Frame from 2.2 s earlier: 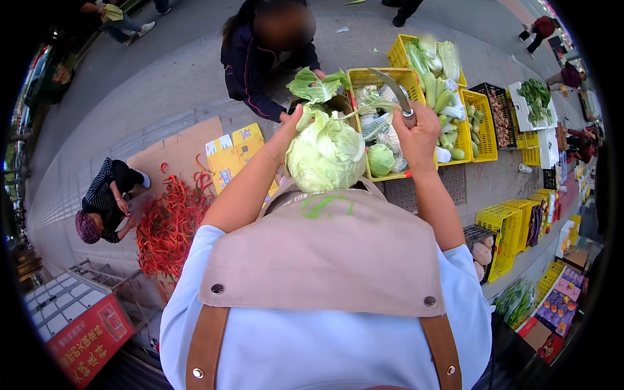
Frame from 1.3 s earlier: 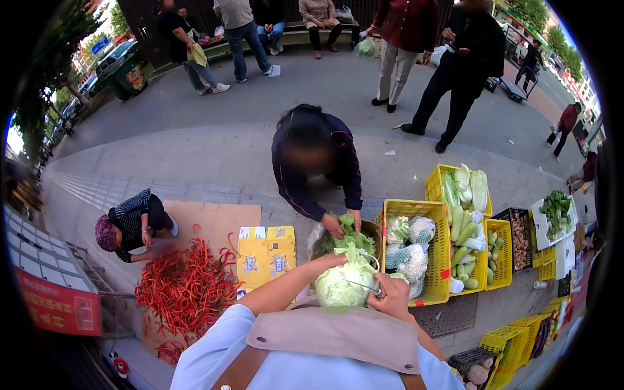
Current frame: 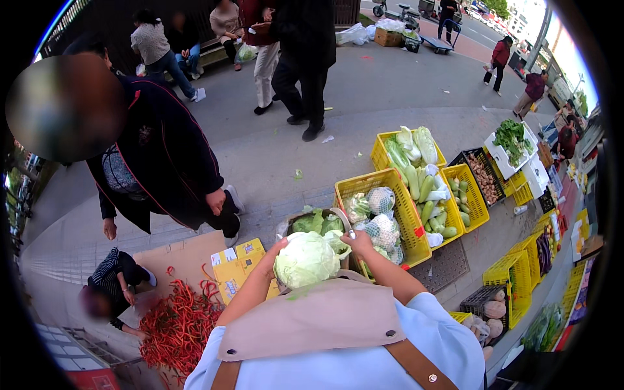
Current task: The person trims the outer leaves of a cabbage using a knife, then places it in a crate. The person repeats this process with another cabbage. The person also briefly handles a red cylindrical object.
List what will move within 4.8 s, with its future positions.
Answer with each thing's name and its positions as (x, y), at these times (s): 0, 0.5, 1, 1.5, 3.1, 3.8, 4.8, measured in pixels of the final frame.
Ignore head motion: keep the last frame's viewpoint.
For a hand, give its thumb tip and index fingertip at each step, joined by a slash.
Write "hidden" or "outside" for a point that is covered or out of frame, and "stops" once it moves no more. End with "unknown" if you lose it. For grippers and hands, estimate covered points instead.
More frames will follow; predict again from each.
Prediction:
smaller pale green cabbage: (306, 260) (319, 279) (369, 256) (361, 234) stops
large leafy green cabbage: hidden hidden (306, 274) (306, 274) (295, 266) (282, 287) (286, 291)
curved knife: (347, 226) (352, 267) (385, 265) (377, 237) (338, 239) (327, 249) (327, 245)
left hand: (285, 239)/(299, 238) (308, 260)/(325, 266) (358, 240)/(362, 249) (308, 276)/(309, 284) (268, 250)/(285, 244) (262, 256)/(276, 261) (268, 260)/(277, 264)
right hand: (341, 238)/(346, 239) (344, 270)/(340, 268) (385, 252)/(380, 250) (370, 239)/(374, 236) (330, 250)/(327, 247) (331, 268)/(329, 257) (332, 270)/(341, 268)

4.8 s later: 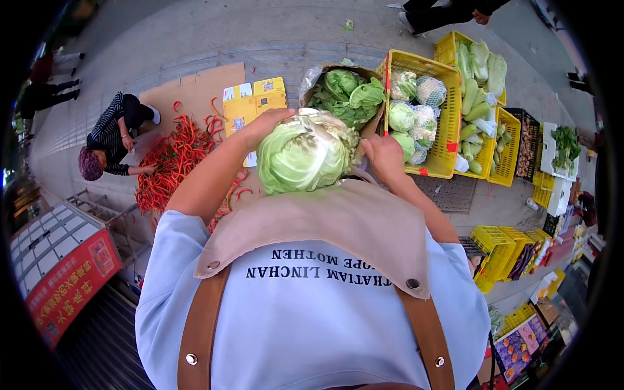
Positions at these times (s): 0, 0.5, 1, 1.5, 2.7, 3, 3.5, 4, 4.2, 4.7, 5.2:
large leafy green cabbage: (304, 153) (300, 151) (302, 149) (285, 151) (293, 147) (293, 151) (297, 156) (292, 157) (294, 156) (295, 155) (287, 153)
curved knife: (375, 118) (376, 116) (361, 90) (401, 107) (328, 149) (329, 153) (333, 154) (336, 155) (346, 151) (365, 152) (353, 150)
left hand: (294, 110)/(303, 117) (294, 103)/(307, 110) (299, 106)/(312, 107) (262, 119)/(280, 117) (274, 112)/(287, 104) (274, 118)/(285, 110) (278, 124)/(285, 116) (275, 122)/(284, 114) (279, 122)/(287, 113) (278, 123)/(284, 109) (275, 114)/(284, 113)
right hand: (367, 149)/(377, 150) (362, 138)/(374, 133) (353, 116)/(363, 111) (383, 125)/(390, 123) (348, 166)/(353, 154) (347, 169)/(355, 156) (350, 166)/(358, 156) (356, 166)/(361, 158) (351, 159)/(358, 152) (364, 149)/(372, 152) (349, 157)/(359, 155)

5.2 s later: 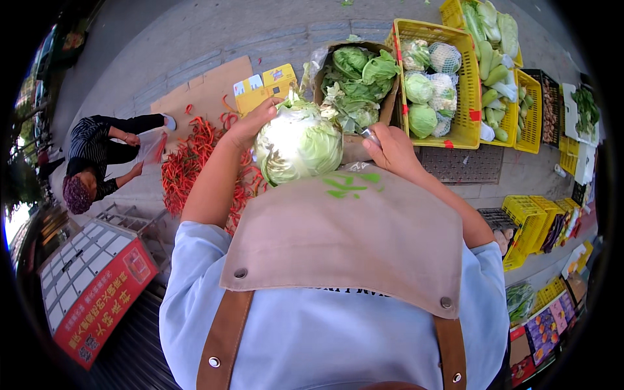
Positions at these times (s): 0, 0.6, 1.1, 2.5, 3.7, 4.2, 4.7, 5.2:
large leafy green cabbage: (298, 144) (304, 142) (304, 138) (341, 100) (325, 128) (327, 133) stops
curved knife: (367, 134) (349, 138) (369, 124) (380, 56) (341, 68) (368, 93) (364, 97) (387, 80)
left hand: (276, 107)/(289, 102) (286, 104)/(298, 107) (283, 106)/(296, 102) (300, 93)/(306, 98) (300, 92)/(309, 87) (322, 102)/(319, 91) (326, 104)/(319, 90) (321, 105)/(314, 91)
right hand: (363, 143)/(373, 139) (350, 148)/(363, 139) (362, 137)/(373, 133) (377, 72)/(368, 72) (353, 96)/(343, 98) (388, 113)/(397, 112) (380, 114)/(396, 109) (396, 112)/(412, 110)

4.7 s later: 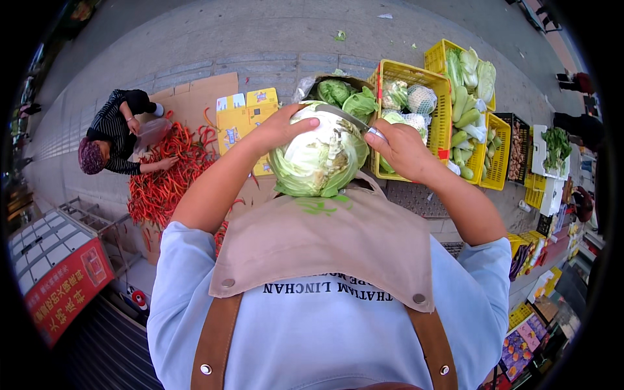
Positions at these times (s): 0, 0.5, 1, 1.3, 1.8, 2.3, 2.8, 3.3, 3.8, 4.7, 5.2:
large leafy green cabbage: (317, 151) (314, 150) (317, 154) (304, 153) (306, 146) (310, 150) (312, 152) (310, 143) (309, 144) (305, 146) (304, 156)
curved knife: (355, 121) (377, 109) (336, 90) (366, 79) (430, 81) (452, 104) (356, 127) (404, 123) (446, 119) (345, 129) (336, 127)
left hand: (322, 122)/(314, 111) (316, 123)/(308, 111) (318, 123)/(304, 109) (296, 121)/(301, 118) (292, 121)/(296, 113) (288, 145)/(292, 118) (295, 138)/(303, 117) (273, 134)/(299, 125) unknown
right hand: (368, 136)/(380, 135) (382, 136)/(394, 136) (353, 106)/(350, 84) (378, 109)/(381, 93) (420, 107)/(425, 94) (430, 127)/(442, 121) (339, 146)/(356, 117) (378, 157)/(390, 138) (414, 135)/(425, 129) (350, 138)/(333, 141) (346, 141)/(326, 149)

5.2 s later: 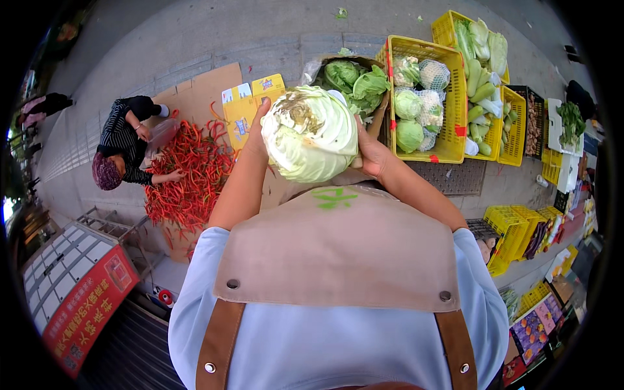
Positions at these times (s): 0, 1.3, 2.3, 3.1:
large leafy green cabbage: (309, 134) (310, 160) (311, 157) (302, 161)
curved knife: (341, 99) (361, 127) (330, 139) hidden
left hand: (266, 96)/(296, 91) (291, 118)/(307, 125) (297, 114)/(310, 123) (282, 125)/(299, 126)
right hand: (354, 114)/(333, 125) (360, 136)/(369, 129) (345, 148)/(354, 139) (367, 140)/(372, 140)

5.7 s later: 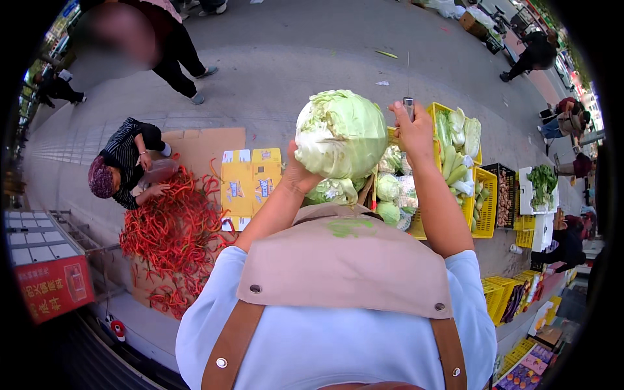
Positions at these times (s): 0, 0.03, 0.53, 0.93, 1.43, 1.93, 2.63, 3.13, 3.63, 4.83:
large leafy green cabbage: (340, 135) (335, 129) (313, 113) (314, 112) (290, 112) (289, 118) (290, 111) (303, 128) (298, 142) (281, 171)
curved knife: (409, 96) (395, 90) (307, 88) (374, 48) (338, 92) (385, 97) (311, 157) (392, 126) (411, 116) (366, 181)
left hand: (288, 139)/(328, 125) (285, 139)/(326, 122) (278, 136)/(305, 108) (270, 137)/(301, 111) (250, 143)/(284, 107) (245, 152)/(279, 113) (251, 148)/(286, 115) (265, 145)/(299, 129) (248, 161)/(287, 133) (251, 162)/(281, 151)
right hand: (385, 111)/(389, 111) (377, 113)/(385, 107) (337, 106)/(345, 90) (367, 77)/(370, 72) (328, 128)/(350, 99) (356, 114)/(363, 110) (318, 173)/(352, 125) (399, 143)/(406, 129) (382, 133)/(391, 114) (355, 180)/(348, 174)

